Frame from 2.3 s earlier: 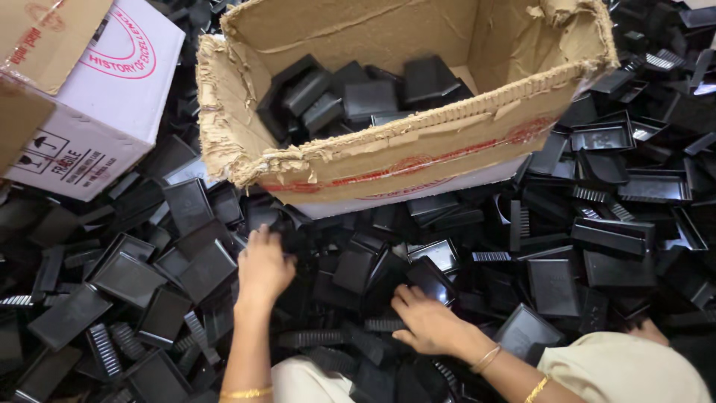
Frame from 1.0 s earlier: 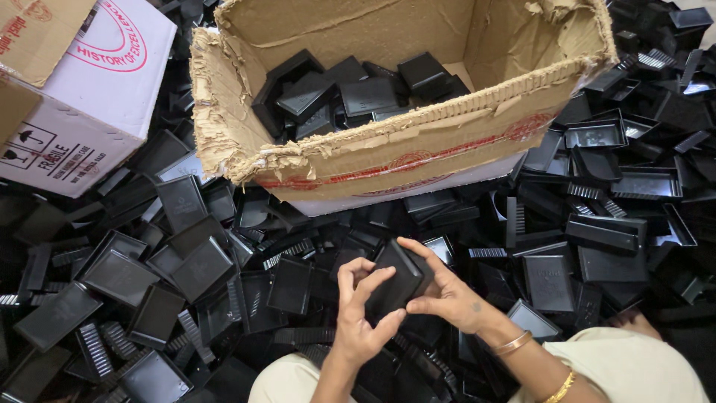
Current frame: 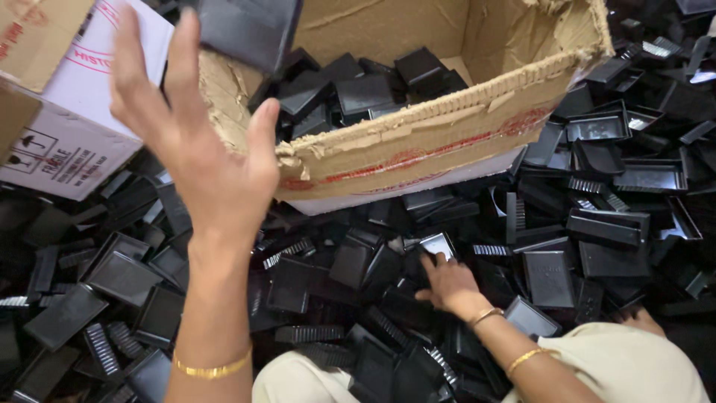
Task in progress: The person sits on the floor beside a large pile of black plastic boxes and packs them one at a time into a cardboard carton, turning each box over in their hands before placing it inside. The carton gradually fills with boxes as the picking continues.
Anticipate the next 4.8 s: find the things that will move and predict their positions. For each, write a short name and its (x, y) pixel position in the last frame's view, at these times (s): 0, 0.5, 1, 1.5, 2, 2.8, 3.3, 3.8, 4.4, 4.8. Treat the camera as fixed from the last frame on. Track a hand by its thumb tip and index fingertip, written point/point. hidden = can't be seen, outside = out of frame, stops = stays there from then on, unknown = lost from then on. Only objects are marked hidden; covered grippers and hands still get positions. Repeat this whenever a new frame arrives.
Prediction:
black plastic box with embossed lettering: (246, 28) (281, 92) stops
black plastic box: hidden (418, 261) (392, 277) (391, 289) (386, 281) (329, 180) (355, 102) stops
black plastic box: hidden hidden hidden hidden hidden hidden (350, 248) (342, 246) (392, 261) (408, 242)
left hand: (259, 120)/(200, 66) (305, 230)/(270, 202) (345, 302)/(332, 273) (344, 310)/(358, 266) (390, 318)/(380, 280) (307, 200)/(286, 177) (380, 260)/(352, 223) (349, 261)/(319, 230) (388, 297)/(384, 251) (401, 284)/(380, 241)
right hand: (417, 295)/(426, 254) (417, 284)/(416, 240) (401, 303)/(397, 230) (423, 302)/(407, 231) (404, 302)/(397, 238) (418, 280)/(390, 244) (402, 279)/(414, 229) (395, 277)/(390, 232) (411, 272)/(404, 221) (428, 237)/(416, 207)

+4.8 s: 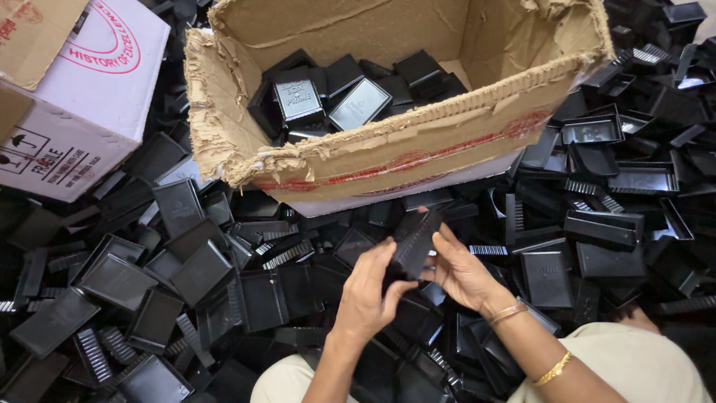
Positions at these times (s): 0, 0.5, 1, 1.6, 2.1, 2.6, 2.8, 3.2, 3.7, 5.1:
black plastic box: (414, 244) (401, 249) (399, 263) (269, 45) (341, 113) stops
black plastic box: hidden hidden hidden hidden (418, 260) (412, 260) (411, 257) (449, 299) (422, 294) (308, 112)
left hand: (411, 286)/(389, 243) (376, 265)/(369, 242) (383, 267)/(377, 264) (250, 141)/(207, 108) (312, 256)/(291, 234) (304, 262)/(277, 231) (291, 268)/(276, 242) (303, 258)/(294, 234) (433, 330)/(425, 281) (340, 242)/(320, 223)
right hand: (435, 238)/(422, 210) (419, 259)/(419, 233) (413, 272)/(417, 249) (430, 281)/(411, 239) (433, 277)/(431, 269) (428, 295)/(421, 254) (423, 288)/(420, 249) (464, 327)/(451, 262) (444, 328)/(428, 255) (453, 274)/(465, 255)

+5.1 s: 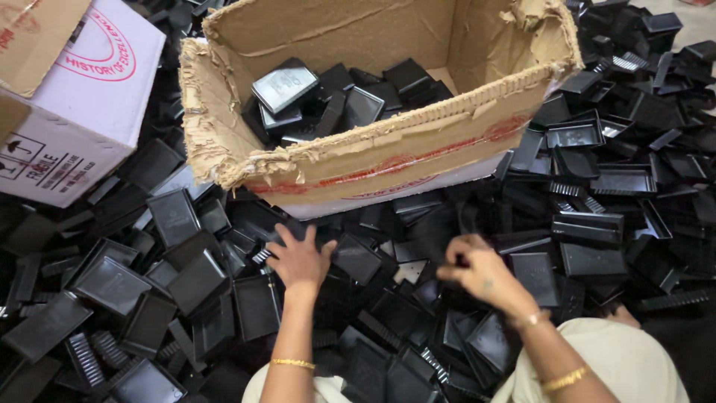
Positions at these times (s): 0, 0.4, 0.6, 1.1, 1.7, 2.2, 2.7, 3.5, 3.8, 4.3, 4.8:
black plastic box: (439, 233) (416, 271) (399, 273) (400, 277) (401, 230) (381, 73) stops
black plastic box with embossed lettering: hidden hidden hidden hidden hidden hidden (440, 260) (507, 219) (506, 222) (437, 260) (416, 264)
left hand: (330, 241)/(311, 222) (367, 286)/(345, 243) (406, 305)/(393, 256) (414, 308)/(401, 256) (383, 254)/(378, 226) (364, 238)/(365, 226) (407, 250)/(408, 233) (452, 262)/(461, 247) (455, 244)/(448, 239) (424, 292)/(436, 264) (428, 298)/(418, 255)
right hand: (439, 271)/(451, 253) (424, 294)/(420, 234) (419, 297)/(419, 224) (417, 279)/(422, 224) (429, 254)/(433, 226) (439, 289)/(435, 258) (460, 283)/(466, 259) (516, 218)/(529, 187) (509, 223)/(533, 188) (450, 254)/(444, 223) (428, 291)/(422, 224)

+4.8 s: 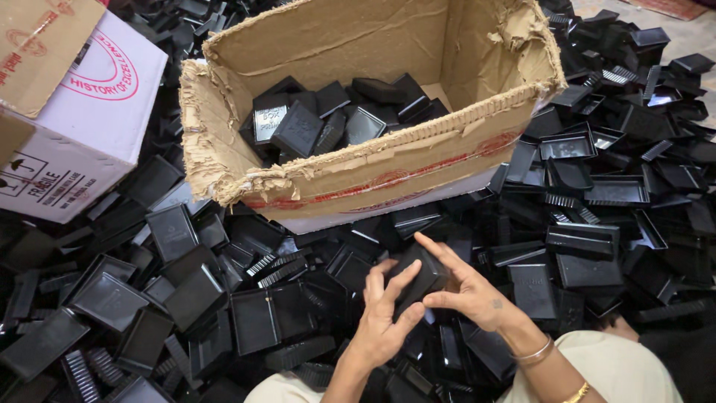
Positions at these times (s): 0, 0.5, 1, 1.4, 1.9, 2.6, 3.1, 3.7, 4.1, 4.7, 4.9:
black plastic box with embossed lettering: (414, 278) (407, 272) (239, 86) (260, 113) stops
black plastic box: hidden hidden hidden (412, 268) (412, 292) (417, 294) (406, 294) (407, 282) (371, 239) (321, 138) (321, 138)
left hand: (425, 312)/(415, 269) (392, 291)/(383, 260) (177, 204)/(159, 178) (264, 282)/(254, 282) (385, 282)/(366, 276) (399, 302)/(390, 278) (412, 316)/(393, 280) (397, 307)/(382, 280) (356, 271)/(334, 244) (263, 305)/(244, 306) (315, 318)/(291, 309)
right hand: (425, 305)/(419, 237) (423, 277)/(419, 256) (437, 224)/(453, 202) (402, 294)/(407, 282) (435, 317)/(431, 312) (446, 264)/(425, 255) (414, 307)/(410, 251) (425, 287)/(415, 257) (431, 278)/(438, 240) (428, 293)/(430, 262) (421, 292)/(426, 269)

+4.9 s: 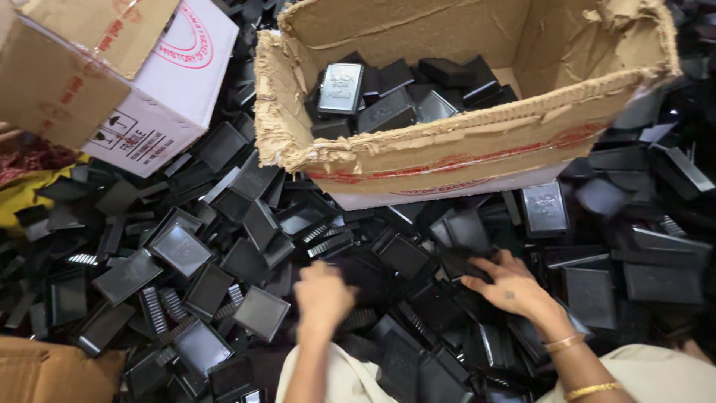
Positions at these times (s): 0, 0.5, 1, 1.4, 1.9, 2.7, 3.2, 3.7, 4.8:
black plastic box: (462, 264) (478, 247) (485, 243) (488, 246) (475, 250) (438, 283) (438, 277) (478, 241) (399, 81)
left hand: (357, 294)/(335, 281) (343, 262)/(326, 259) (333, 260)/(317, 225) (363, 246)/(357, 232) (285, 217)/(260, 206) (432, 322)/(435, 282) (426, 298)/(419, 269) (444, 257)/(448, 223) (443, 302)/(433, 272)
right hand: (465, 283)/(473, 262) (479, 265)/(495, 228) (483, 265)/(508, 215) (485, 268)/(506, 221) (468, 273)/(486, 227) (461, 316)/(445, 246) (453, 288)/(452, 265) (512, 274)/(493, 236) (557, 204)/(588, 206)

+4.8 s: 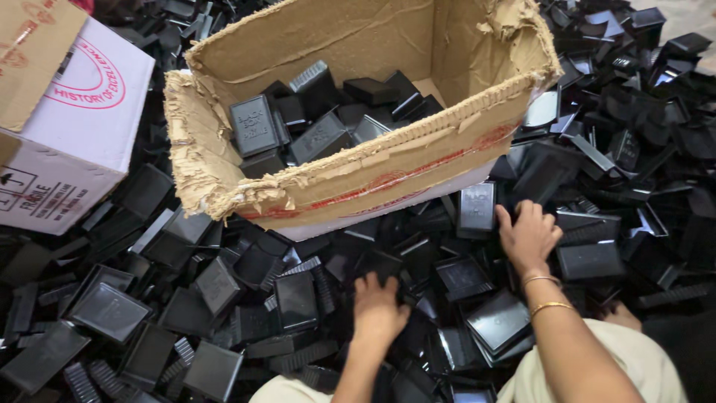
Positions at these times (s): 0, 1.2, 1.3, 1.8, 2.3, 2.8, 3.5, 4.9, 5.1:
black plastic box: (378, 269) (379, 292) (381, 295) (387, 308) (382, 308) (385, 321) (391, 280) (354, 109) (354, 109)
black plastic box: hidden hidden hidden hidden hidden hidden hidden (359, 291) (392, 289)
left hand: (406, 309)/(393, 281) (408, 317)/(361, 278) (406, 326)/(361, 282) (420, 356)/(369, 292) (405, 356)/(361, 286) (407, 360)/(363, 270) (393, 304)/(374, 268) (346, 289)/(333, 258) (381, 280)/(370, 258)
right hand: (493, 197)/(520, 195) (403, 305)/(390, 264) (401, 313)/(386, 271) (403, 333)/(383, 274) (396, 335)/(380, 272) (392, 336)/(370, 306) (414, 268)/(413, 251) (433, 320)/(420, 273) (419, 332)/(408, 271)

